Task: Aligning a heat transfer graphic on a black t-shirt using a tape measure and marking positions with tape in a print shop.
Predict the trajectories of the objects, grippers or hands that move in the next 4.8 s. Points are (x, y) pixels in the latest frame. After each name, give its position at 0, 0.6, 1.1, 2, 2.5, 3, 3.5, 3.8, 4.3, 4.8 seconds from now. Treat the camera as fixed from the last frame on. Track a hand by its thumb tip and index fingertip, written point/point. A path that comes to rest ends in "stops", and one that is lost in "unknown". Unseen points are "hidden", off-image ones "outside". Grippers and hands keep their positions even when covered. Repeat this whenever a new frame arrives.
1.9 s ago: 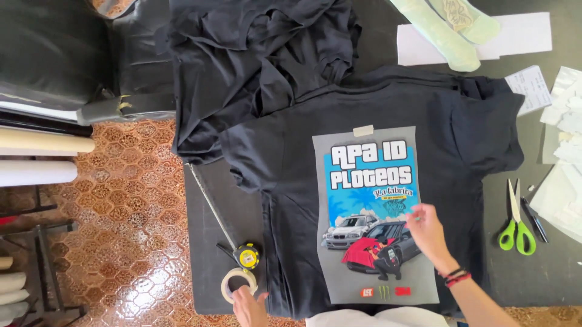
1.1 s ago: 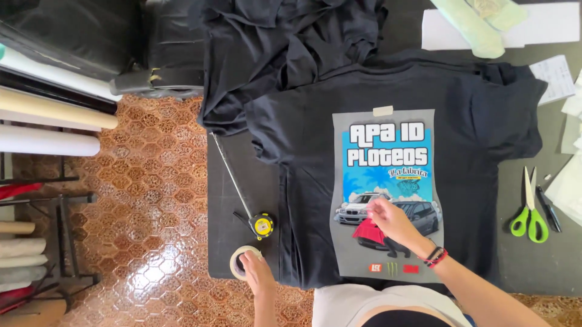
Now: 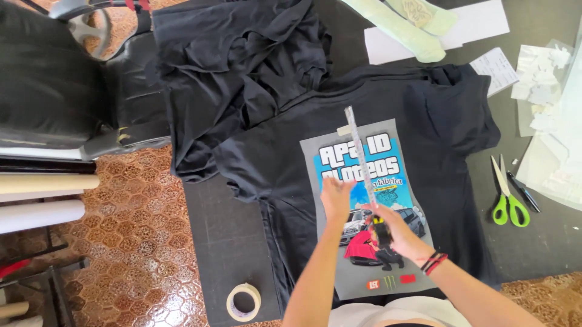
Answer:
yellow tape measure: (380, 230) (371, 213) (367, 213) (332, 273) (261, 255) (258, 261) stops
small piece of masking tape: (350, 181) (328, 200) (319, 212) hidden hidden (383, 311) (432, 301) (445, 286) (502, 289) (504, 282)
left hand: (352, 182)/(338, 185) (330, 202)/(322, 199) (317, 214)/(312, 209) (313, 239)/(301, 239) (237, 234)/(224, 236) (388, 318)/(381, 300) (380, 301)/(379, 282) (382, 297)/(383, 276) (307, 311)/(294, 311) (304, 304)/(292, 309)
right hand: (369, 201)/(364, 210) (364, 189)/(358, 205) (361, 189)/(354, 201) (321, 247)/(314, 259) (361, 289)/(357, 282) (383, 317)/(380, 308) (437, 304)/(439, 302) (444, 287)/(451, 284) (475, 294)/(511, 289) (478, 286)/(510, 280)

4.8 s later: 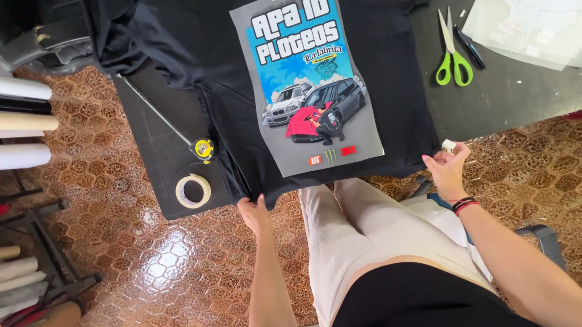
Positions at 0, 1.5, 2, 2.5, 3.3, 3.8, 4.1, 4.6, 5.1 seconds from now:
small piece of masking tape: (448, 145) (396, 135) (336, 165) (329, 167) (333, 166) (332, 167) (327, 166) hidden hidden
left hand: (262, 196)/(251, 201) (312, 181)/(304, 163) (324, 187)/(321, 167) (321, 188)/(321, 167) (321, 193)/(325, 171) (305, 168)/(307, 155) (283, 147)/(273, 129) (164, 31)/(133, 42) (260, 31)/(261, 41)
right hand: (424, 154)/(455, 144) (386, 144)/(400, 133) (334, 166)/(345, 164) (331, 166)/(338, 163) (335, 168)/(350, 154) (329, 171)/(346, 161) (379, 123)/(380, 127) (363, 108)/(360, 111) (277, 7)/(277, 26)

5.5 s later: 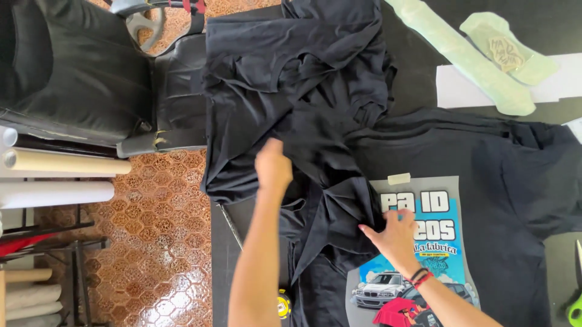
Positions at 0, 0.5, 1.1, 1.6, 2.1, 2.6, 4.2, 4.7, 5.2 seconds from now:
black t-shirt: (300, 145) (193, 62) (319, 148) (313, 164) (361, 232) outside (403, 256) (445, 289) (471, 310)
black t-shirt: hidden (338, 96) (338, 96) (338, 96) (310, 79) (301, 70) stops
left hand: (271, 153)/(273, 147) (84, 34)/(99, 22) (342, 213)/(338, 215) (282, 150)/(274, 153) unknown
right hand: (361, 226)/(385, 218) (253, 240)/(246, 203) (411, 221)/(377, 222) (371, 227)/(372, 227) (335, 114)/(337, 117) outside/(397, 306) unknown

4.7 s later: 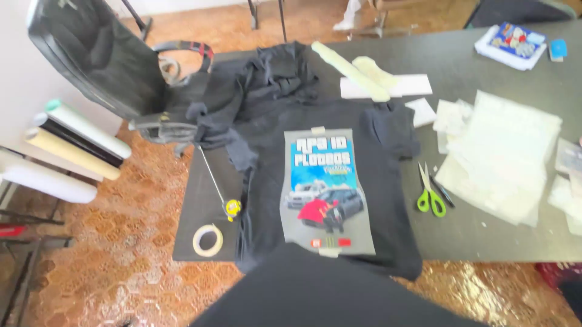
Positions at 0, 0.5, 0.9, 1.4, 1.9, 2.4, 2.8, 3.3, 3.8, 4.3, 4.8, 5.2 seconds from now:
black t-shirt: (325, 154) (354, 194) (347, 201) (346, 185) (326, 185) stops
car graphic transfer sheet: hidden hidden hidden hidden hidden (501, 140) (501, 140) (509, 122) (511, 128) outside (400, 121) (332, 190)

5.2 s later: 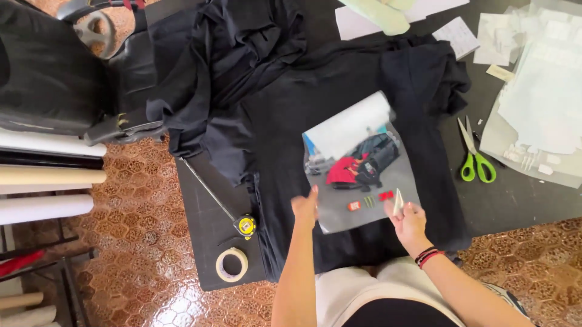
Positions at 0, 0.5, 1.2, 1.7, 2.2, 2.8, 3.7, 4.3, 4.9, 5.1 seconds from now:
yellow tape measure: (246, 225) (246, 225) (246, 225) (248, 225) (299, 201) (349, 182) (348, 174) stops
car graphic transfer sheet: (359, 165) (345, 157) (350, 159) (352, 163) (349, 165) (351, 166) (351, 169) (351, 171) (353, 177) (353, 177)
left hand: (321, 187)/(311, 199) (323, 232)/(312, 225) (302, 226)/(301, 231) (259, 223)/(234, 232) (312, 207)/(301, 199) (357, 183)/(350, 175) (354, 172)/(351, 166) (355, 172)/(350, 165) (352, 170)/(346, 168) (350, 169)/(345, 167)
right hand: (408, 201)/(407, 204) (403, 218)/(404, 221) (407, 230)/(410, 234) (407, 227)/(418, 240) (404, 224)/(410, 230) (403, 225)/(415, 224) (406, 232)/(413, 231) (405, 229)/(406, 227) (407, 236)/(406, 235) (407, 237)/(406, 234)

